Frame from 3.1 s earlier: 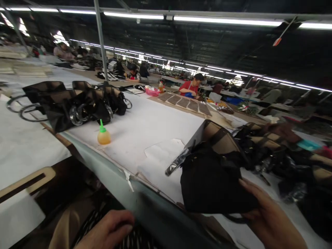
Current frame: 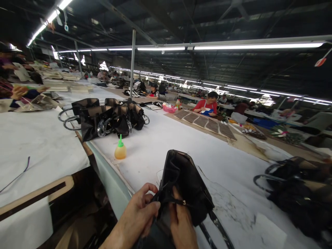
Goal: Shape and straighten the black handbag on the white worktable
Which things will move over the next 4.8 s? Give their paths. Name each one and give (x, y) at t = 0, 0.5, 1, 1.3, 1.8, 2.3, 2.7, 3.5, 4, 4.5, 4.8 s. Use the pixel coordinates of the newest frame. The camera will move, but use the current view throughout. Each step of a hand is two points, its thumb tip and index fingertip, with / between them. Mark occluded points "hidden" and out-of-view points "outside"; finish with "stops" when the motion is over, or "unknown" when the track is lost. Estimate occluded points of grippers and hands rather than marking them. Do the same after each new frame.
black handbag with looped handles: (184, 188) (177, 184) (176, 186) (175, 185) (189, 186) (194, 194) (200, 202) (207, 205) (204, 203) (208, 205) (209, 207)
left hand: (163, 200)/(157, 193) (161, 204)/(158, 193) (160, 203)/(155, 195) (159, 201)/(154, 194) (169, 199)/(163, 195) (168, 204)/(163, 189) (214, 194)/(208, 194) (195, 180)/(204, 174) (208, 151)/(206, 150) (208, 183)/(206, 182) (207, 194)/(204, 197)
right hand: (172, 199)/(171, 184) (192, 214)/(172, 198) (181, 175)/(180, 171) (190, 175)/(184, 161) (212, 202)/(210, 189) (220, 210)/(216, 193) (222, 210)/(216, 194) (233, 213)/(225, 201) (233, 215)/(226, 203) (238, 218)/(230, 199) (243, 211)/(232, 194)

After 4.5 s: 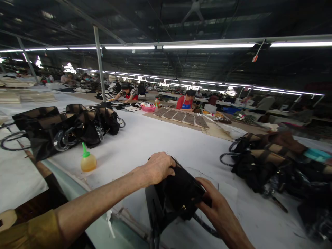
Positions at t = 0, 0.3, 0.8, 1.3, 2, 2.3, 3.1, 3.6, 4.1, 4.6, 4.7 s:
black handbag with looped handles: (174, 194) (174, 195) (173, 194) (172, 194) (175, 192) (175, 191) (174, 190) (172, 189) (174, 194) (177, 201) (177, 202)
left hand: (173, 173)/(172, 173) (170, 184)/(168, 188) (168, 169)/(168, 173) (169, 170)/(170, 172) (174, 167)/(173, 167) (173, 164)/(173, 165) (170, 161)/(172, 163) (170, 161)/(170, 163) (152, 164)/(161, 156) (161, 172)/(166, 169) (164, 171)/(167, 169)
right hand: (198, 197)/(193, 183) (201, 190)/(195, 177) (205, 197)/(198, 181) (197, 185)/(194, 178) (201, 178)/(199, 177) (201, 176)/(200, 179) (198, 176)/(197, 179) (184, 167)/(184, 172) (186, 170)/(186, 178) (191, 179)/(193, 187) (191, 178)/(193, 185)

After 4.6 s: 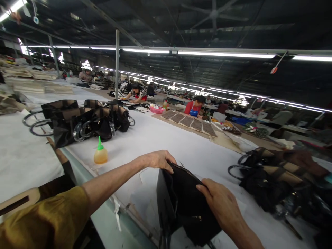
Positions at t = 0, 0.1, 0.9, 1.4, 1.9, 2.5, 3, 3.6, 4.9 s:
black handbag with looped handles: (186, 205) (186, 206) (186, 205) (185, 205) (188, 205) (194, 210) (192, 210) (190, 208) (188, 208)
left hand: (172, 175)/(176, 172) (176, 174)/(178, 173) (174, 172)/(178, 173) (174, 171)/(179, 172) (166, 169)/(169, 168) (182, 174)/(184, 170) (182, 169)/(183, 170) (182, 169)/(182, 170) (178, 170)/(182, 168)
right hand: (201, 186)/(203, 194) (201, 185)/(203, 193) (194, 175)/(195, 184) (188, 170)/(189, 176) (186, 169)/(187, 175) (199, 180)/(200, 188) (194, 177)/(193, 179) (189, 170)/(190, 178) (184, 169)/(183, 171)

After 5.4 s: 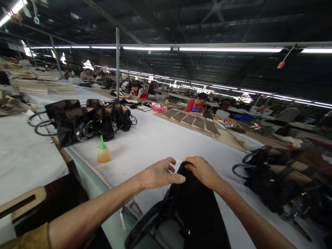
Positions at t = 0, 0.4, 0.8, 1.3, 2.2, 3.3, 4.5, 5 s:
black handbag with looped handles: (195, 209) (191, 187) (183, 196) (184, 193) (185, 195) (182, 194) (183, 194) (183, 191)
left hand: (184, 180)/(177, 165) (168, 175)/(171, 165) (160, 173)/(165, 170) (163, 172)/(167, 166) (169, 163)/(169, 165) (166, 163)/(168, 165) (179, 169)/(178, 164) (178, 167)/(179, 168)
right hand: (187, 166)/(187, 172) (201, 159)/(202, 162) (201, 177)/(203, 181) (200, 176)/(202, 181) (201, 176)/(205, 181) (189, 167)/(188, 169) (189, 166)/(189, 170) (201, 177)/(198, 174)

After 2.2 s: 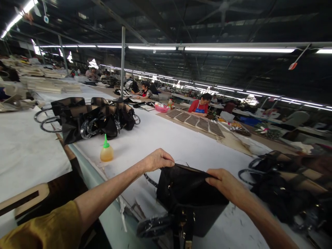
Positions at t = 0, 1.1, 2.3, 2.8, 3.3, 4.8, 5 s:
black handbag with looped handles: (190, 201) (188, 200) (189, 199) (189, 196) (185, 199) stops
left hand: (174, 165)/(174, 167) (171, 166)/(172, 167) (184, 172)/(183, 167) (184, 170)/(185, 171) (179, 175)/(179, 175) (178, 170)/(188, 174) (183, 172)/(190, 174)
right hand: (208, 181)/(212, 186) (195, 171)/(194, 173) (195, 170)/(196, 174) (208, 182)/(205, 178) (207, 183)/(203, 186) unknown

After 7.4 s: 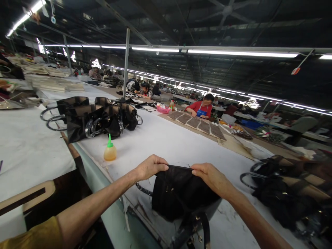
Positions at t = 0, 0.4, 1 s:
black handbag with looped handles: (184, 197) (184, 197) (198, 200)
left hand: (170, 169)/(169, 174) (166, 170)/(167, 173) (158, 162)/(158, 165)
right hand: (193, 171)/(196, 179) (196, 173)/(193, 178) (184, 171)/(187, 174)

